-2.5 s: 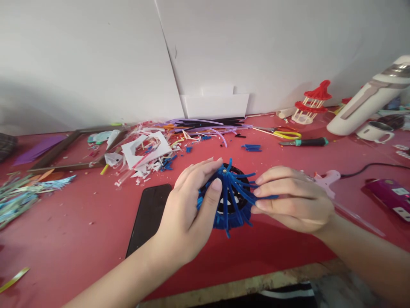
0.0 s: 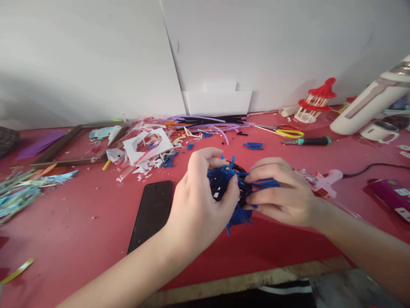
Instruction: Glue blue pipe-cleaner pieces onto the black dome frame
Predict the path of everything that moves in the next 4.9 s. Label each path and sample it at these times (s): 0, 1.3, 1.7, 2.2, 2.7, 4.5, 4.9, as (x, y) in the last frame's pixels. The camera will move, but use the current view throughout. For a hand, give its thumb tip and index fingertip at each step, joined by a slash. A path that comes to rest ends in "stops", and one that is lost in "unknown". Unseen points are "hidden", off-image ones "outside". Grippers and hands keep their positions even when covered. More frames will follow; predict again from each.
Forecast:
black dome frame with blue pipe-cleaner ribs: (228, 193) (231, 198) (231, 198) (235, 202) (231, 205) (224, 203) (224, 203)
pink hot glue gun: (325, 182) (325, 182) (325, 182) (325, 182) (325, 182) (297, 212) hidden
blue pipe-cleaner piece: (243, 190) (245, 193) (246, 194) (253, 201) (253, 207) hidden hidden
left hand: (228, 178)/(221, 156) (226, 178)/(221, 158) (233, 181)/(220, 158) (235, 184)/(226, 158) (241, 190)/(232, 157) (229, 187)/(229, 159) (229, 187)/(230, 158)
right hand: (251, 203)/(251, 204) (252, 218)/(253, 212) (254, 214)/(252, 211) (272, 216)/(263, 189) (260, 205)/(257, 201) (281, 204)/(280, 196) unknown

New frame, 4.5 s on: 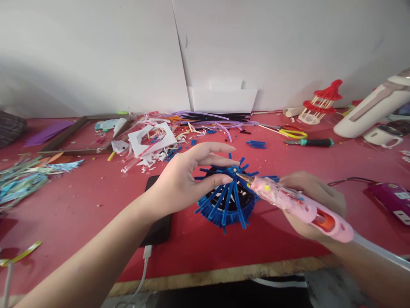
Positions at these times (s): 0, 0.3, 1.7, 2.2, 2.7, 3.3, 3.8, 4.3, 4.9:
pink hot glue gun: (298, 205) hidden (312, 227) (322, 231) (329, 194) (322, 185) (311, 172) stops
blue pipe-cleaner piece: hidden hidden hidden hidden hidden hidden (265, 166) (259, 153) (241, 115)
left hand: (232, 180)/(234, 153) (232, 180)/(235, 152) (237, 186)/(233, 152) (238, 184)/(232, 150) (223, 163)/(227, 148) (210, 146)/(216, 155) (198, 135)/(207, 131) (227, 101)/(240, 101) (249, 116)/(242, 114)

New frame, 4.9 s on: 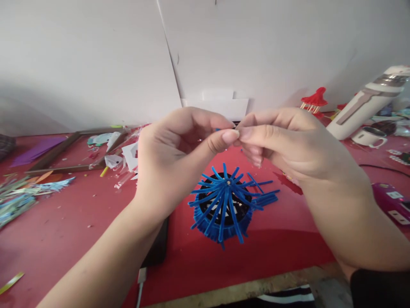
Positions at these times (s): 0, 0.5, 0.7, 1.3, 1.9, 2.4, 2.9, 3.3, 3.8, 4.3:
blue pipe-cleaner piece: (231, 131) (271, 132) (265, 153) (232, 161) (248, 196) (243, 201) stops
left hand: (238, 133)/(231, 131) (233, 132)/(231, 140) (233, 145)/(226, 152) (214, 145)/(203, 151) (205, 160)/(208, 154) (218, 190)/(221, 170) (232, 196)/(226, 168) (234, 196)/(229, 165) (234, 191)/(230, 165) (235, 190)/(232, 168)
right hand: (235, 124)/(233, 143) (226, 146)/(233, 140) (229, 161)/(242, 160) (250, 162)/(239, 169) (272, 214)/(269, 222) (262, 217)/(260, 226) (261, 220)/(255, 225) (258, 219)/(252, 223) stops

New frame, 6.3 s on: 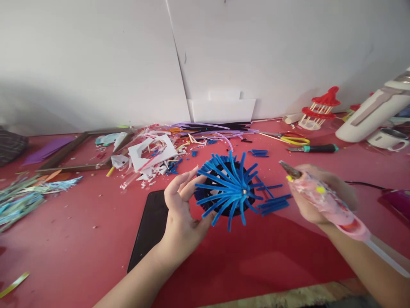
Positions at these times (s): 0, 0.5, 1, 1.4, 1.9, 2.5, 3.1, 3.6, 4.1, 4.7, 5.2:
pink hot glue gun: hidden (325, 201) (319, 206) (313, 211) (298, 205) (294, 204) (294, 203) (294, 202) (293, 202) (318, 212) (315, 218)
left hand: (214, 206)/(190, 178) (212, 206)/(192, 179) (216, 197)/(200, 169) (219, 199)/(200, 168) (220, 202)/(193, 172) (221, 207)/(193, 176) (221, 207)/(193, 177) (222, 207)/(193, 176) (222, 206)/(193, 176) (219, 204)/(195, 176) (219, 207)/(195, 177)

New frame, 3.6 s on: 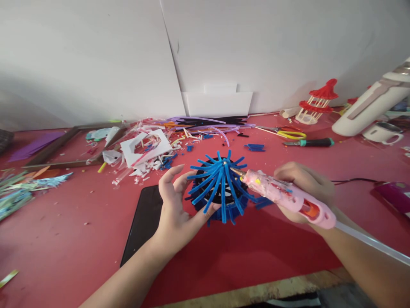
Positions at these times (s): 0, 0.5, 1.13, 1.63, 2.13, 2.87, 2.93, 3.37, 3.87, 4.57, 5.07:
pink hot glue gun: hidden hidden hidden (313, 213) (316, 217) (314, 179) (311, 174) stops
blue pipe-cleaner piece: (260, 180) (260, 180) (260, 180) (260, 180) (260, 180) (260, 180) (260, 180) (261, 157) (238, 122) (285, 153) (248, 151)
left hand: (216, 202)/(186, 171) (215, 201)/(186, 171) (212, 199)/(187, 171) (212, 203)/(188, 172) (213, 203)/(187, 173) (209, 200)/(188, 170) (209, 202)/(189, 170) (181, 186)/(160, 157) (236, 134)/(233, 128) (236, 142)/(234, 145) (219, 144)/(224, 147)
right hand: (276, 185)/(278, 186) (276, 186)/(278, 188) (291, 193)/(292, 193) (292, 202)/(298, 205) (301, 199)/(307, 209) (301, 170)/(292, 167) (279, 174)/(279, 171) (269, 163)/(266, 168) (261, 120)/(262, 137) (251, 173)/(263, 166) (259, 158)/(276, 154)

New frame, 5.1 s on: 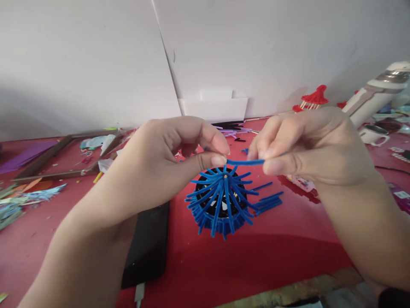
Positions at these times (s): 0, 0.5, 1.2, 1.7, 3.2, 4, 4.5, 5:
pink hot glue gun: (302, 182) (302, 182) (302, 182) (302, 182) (302, 182) (302, 182) (306, 185) (316, 171)
blue pipe-cleaner piece: (247, 163) (249, 188) (239, 195) (238, 197) (239, 197) hidden hidden hidden
right hand: (259, 170)/(275, 167) (276, 204)/(270, 215) (257, 211)/(254, 216) (254, 210)/(249, 212) (252, 210)/(248, 215) (301, 173)/(295, 167) (323, 176)/(302, 176) (310, 174)/(306, 167)

